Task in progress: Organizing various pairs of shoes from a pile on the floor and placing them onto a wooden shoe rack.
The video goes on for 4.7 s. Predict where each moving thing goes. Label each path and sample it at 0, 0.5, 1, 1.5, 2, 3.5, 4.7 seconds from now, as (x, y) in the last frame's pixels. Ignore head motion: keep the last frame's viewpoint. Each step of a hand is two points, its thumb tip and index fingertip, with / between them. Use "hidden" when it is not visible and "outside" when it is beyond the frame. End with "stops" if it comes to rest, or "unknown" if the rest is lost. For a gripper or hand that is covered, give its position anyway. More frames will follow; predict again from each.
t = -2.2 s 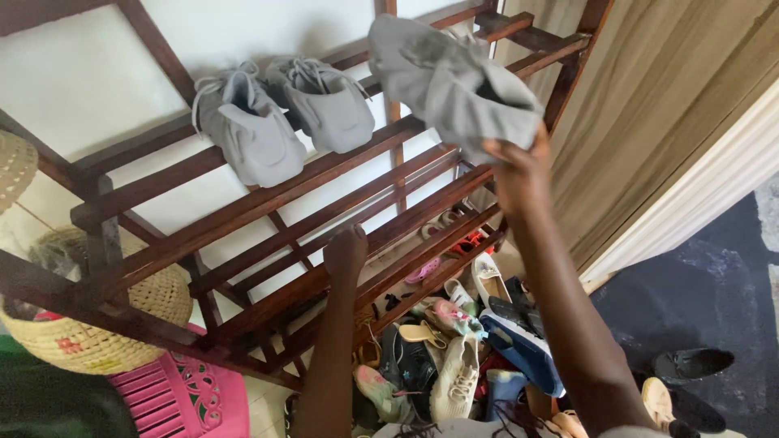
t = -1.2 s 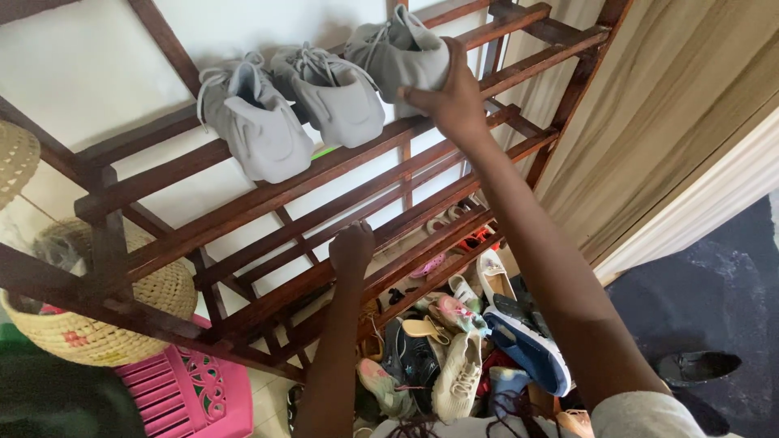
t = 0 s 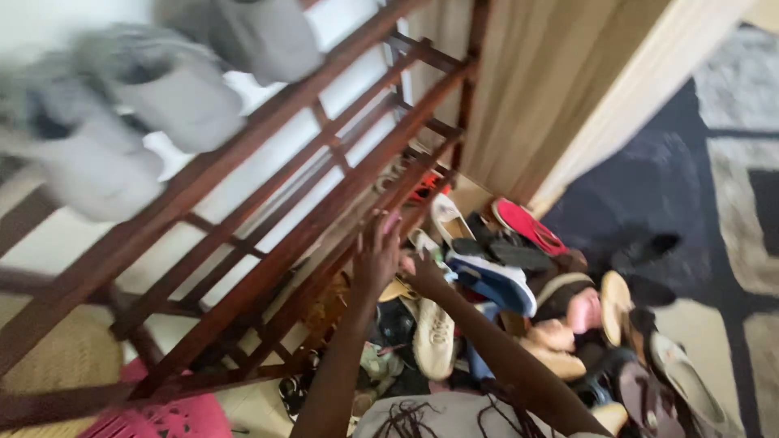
blue slip-on shoe with white sole: (493, 282) (493, 282) (480, 258) (483, 259) (554, 240) (589, 257) (589, 257)
black canvas sneaker with white toe cap: hidden (483, 233) (483, 233) (483, 233) (483, 233) (543, 244) (569, 282)
white loafer with bow: (450, 223) (450, 223) (450, 223) (450, 223) (450, 223) (450, 223) (554, 258)
cream lace-up sneaker: (433, 337) (433, 337) (430, 319) (429, 315) (425, 316) (413, 323) (432, 328)
blue rubber boot: (482, 341) (482, 341) (482, 341) (482, 341) (482, 341) (480, 320) (494, 321)
left hand: (399, 238)/(397, 218) (435, 311)/(430, 295) (445, 304)/(442, 291) (446, 300)/(441, 288) (446, 300)/(440, 291) (465, 319)/(453, 296) (408, 353)/(413, 330)
right hand: (402, 272)/(413, 246) (465, 296)/(479, 278) (489, 294)/(507, 275) (494, 263)/(505, 258) (565, 261)/(577, 261) (552, 271)/(565, 274) (564, 307)/(609, 291)

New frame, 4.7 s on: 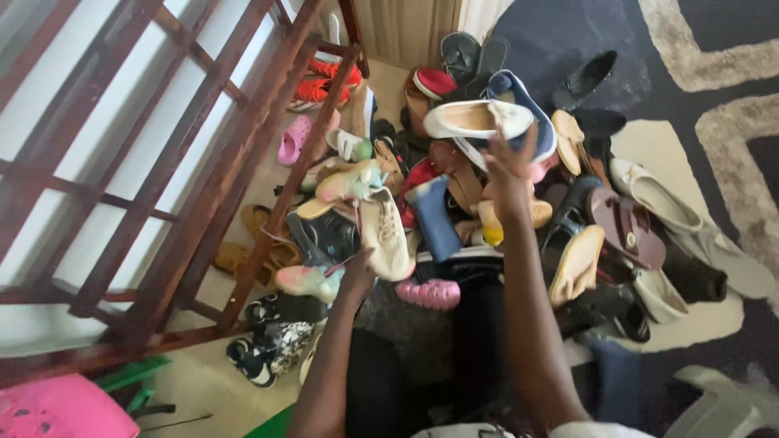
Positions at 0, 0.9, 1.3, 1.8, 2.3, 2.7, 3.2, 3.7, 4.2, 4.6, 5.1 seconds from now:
white loafer with bow: (478, 119) (439, 119) stops
cream lace-up sneaker: (385, 235) (379, 214) (379, 214) (379, 214) (379, 214) (379, 214) (379, 214) (379, 214) (379, 214) (381, 224) (380, 226)
cream flip-flop: (577, 264) (577, 264) (624, 282) (643, 279) (705, 312) stops
dark blue lace-up high-top shoe: (567, 219) (567, 219) (567, 219) (567, 219) (552, 221) (639, 253) (699, 286) stops
blue rubber boot: (432, 217) (432, 217) (432, 217) (432, 217) (432, 217) (432, 217) (432, 217) (432, 217) (420, 213) (447, 194) (447, 194)
brown leather loafer: (460, 180) (460, 180) (460, 180) (460, 180) (460, 180) (460, 180) (460, 180) (460, 180) (440, 177) (562, 184) (609, 207)
peach child's sandal: (526, 213) (526, 213) (526, 213) (526, 213) (526, 213) (526, 213) (526, 213) (526, 213) (496, 209) (628, 185) (654, 218)
black canvas sneaker with white toe cap: hidden hidden hidden hidden hidden (464, 250) (468, 253) (450, 267) (468, 253) stops
left hand: (373, 268)/(371, 245) (472, 252)/(476, 220) (466, 248)/(466, 214) (472, 252)/(469, 218) (480, 271)/(490, 238) (465, 268)/(479, 239) (443, 246)/(447, 224) (448, 277)/(457, 265) (407, 243)/(408, 219) (389, 235)/(363, 202) (387, 242)/(365, 211)
right hand: (488, 157)/(531, 127) (499, 227)/(526, 211) (574, 273)/(596, 259) (649, 286)/(649, 280) (527, 253)/(539, 258) (585, 294)/(595, 281) (588, 259)/(579, 265) (459, 208)/(444, 188) (455, 220)/(450, 212) (626, 199)/(628, 188) (654, 208)/(666, 204)

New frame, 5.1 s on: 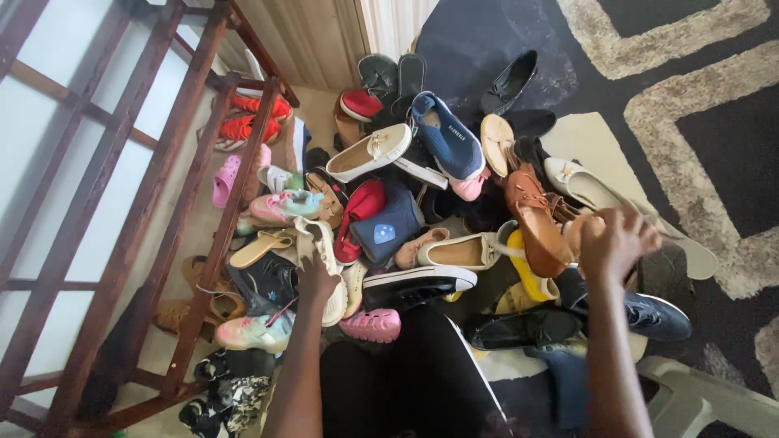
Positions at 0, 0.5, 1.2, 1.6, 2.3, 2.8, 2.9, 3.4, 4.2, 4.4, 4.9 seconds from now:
blue slip-on shoe with white sole: (447, 136) (447, 136) (506, 108) (476, 130) stops
black canvas sneaker with white toe cap: (420, 165) (420, 165) (516, 114) (451, 83) stops
cream lace-up sneaker: (321, 270) (320, 279) (316, 283) (320, 281) (406, 157) (367, 157) (367, 157) (367, 157) (390, 133) (392, 136) (406, 136)
peach child's sandal: (587, 231) (568, 212) stops
navy high-top shoe with star: (262, 286) (262, 286) (262, 286) (262, 286) (289, 283) (278, 288) (278, 287) (335, 189) (371, 165) stops
tan flat slide sandal: (260, 248) (260, 248) (260, 248) (260, 248) (260, 248) (260, 248) (260, 248) (248, 148) (318, 145) stops
left hand: (339, 276)/(312, 247) (336, 289)/(310, 255) (344, 268)/(320, 256) (324, 264)/(306, 265) (275, 300)/(270, 296) (273, 287)/(271, 284) (266, 292)/(267, 286) (293, 298)/(291, 289) (322, 266)/(317, 264) (329, 261)/(316, 253) (352, 271)/(328, 248)
right hand: (586, 220)/(596, 216) (414, 194)/(421, 161) (474, 142)/(495, 125) (333, 247)/(343, 223) (439, 178)/(436, 175) (318, 274)/(300, 246) (316, 267)/(304, 239) (374, 173)/(366, 152) (402, 188)/(404, 153) (397, 193)/(402, 159) (408, 194)/(412, 161)

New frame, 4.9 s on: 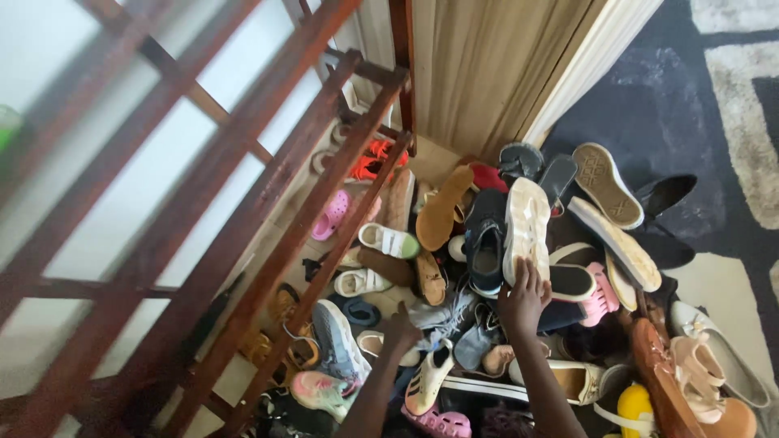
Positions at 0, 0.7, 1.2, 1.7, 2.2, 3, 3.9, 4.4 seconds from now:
grey lace-up sneaker: (443, 316) (401, 251) (106, 233) (82, 266) (1, 315) (30, 300) (64, 279) (49, 285)
cream lace-up sneaker: (526, 231) (522, 248) stops
left hand: (418, 331)/(401, 300) (397, 249)/(384, 219) (221, 257)/(178, 193) (152, 239)/(161, 190) (186, 224)/(147, 224) (198, 211)/(192, 194) (211, 213)/(206, 195) (209, 215)/(206, 196)
right hand: (508, 285)/(524, 257) (448, 250)/(407, 248) (307, 217)/(327, 190) (263, 207)/(267, 192) (204, 224)/(205, 208) (218, 249)/(215, 248) (226, 205)/(219, 177) (217, 214)/(204, 192)

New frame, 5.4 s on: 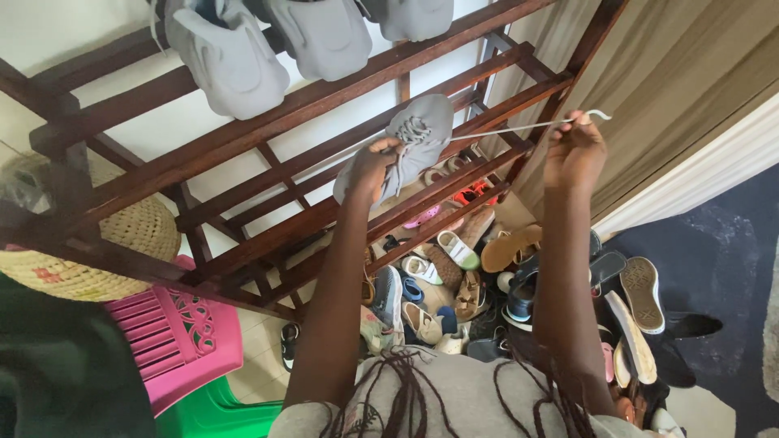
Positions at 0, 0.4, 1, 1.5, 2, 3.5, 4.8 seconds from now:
left hand: (397, 156)/(404, 143) (404, 153)/(408, 142) (405, 150)/(409, 146) (403, 138)/(414, 141) (417, 160)/(419, 153) (393, 142)/(396, 145) (399, 137)/(402, 148)
right hand: (584, 120)/(579, 116) (463, 151)/(458, 146) (445, 141)/(452, 138) (444, 145)/(441, 136) (432, 142)/(438, 131) (429, 176)/(416, 167) (431, 158)/(433, 156)

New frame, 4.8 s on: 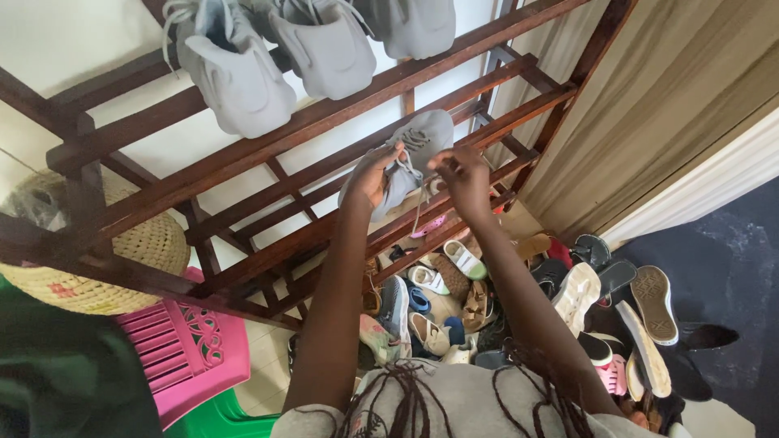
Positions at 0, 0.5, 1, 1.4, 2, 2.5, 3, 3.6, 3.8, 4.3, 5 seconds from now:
grey lace-up sneaker: (404, 158) (407, 154) (409, 157) (410, 158) (407, 158) (405, 160) (404, 159) (410, 164) (408, 161) (404, 175) (405, 166)
left hand: (399, 144)/(402, 154) (418, 169)/(419, 157) (418, 164)/(420, 155) (418, 167)/(422, 161) (411, 162)/(414, 159) (396, 145)/(408, 147) (398, 150)/(405, 148) (411, 171)/(417, 146) (412, 162)/(418, 152) (396, 151)/(399, 145) (378, 126)/(379, 128)
right hand: (430, 163)/(433, 161) (441, 150)/(438, 150) (626, 104)/(586, 93) (439, 164)/(441, 173) (435, 174)/(432, 177) (545, 187)/(545, 186) (413, 166)/(414, 159) (469, 125)/(462, 107) (435, 154)/(430, 155) (403, 152)/(410, 150) (443, 119)/(444, 120)

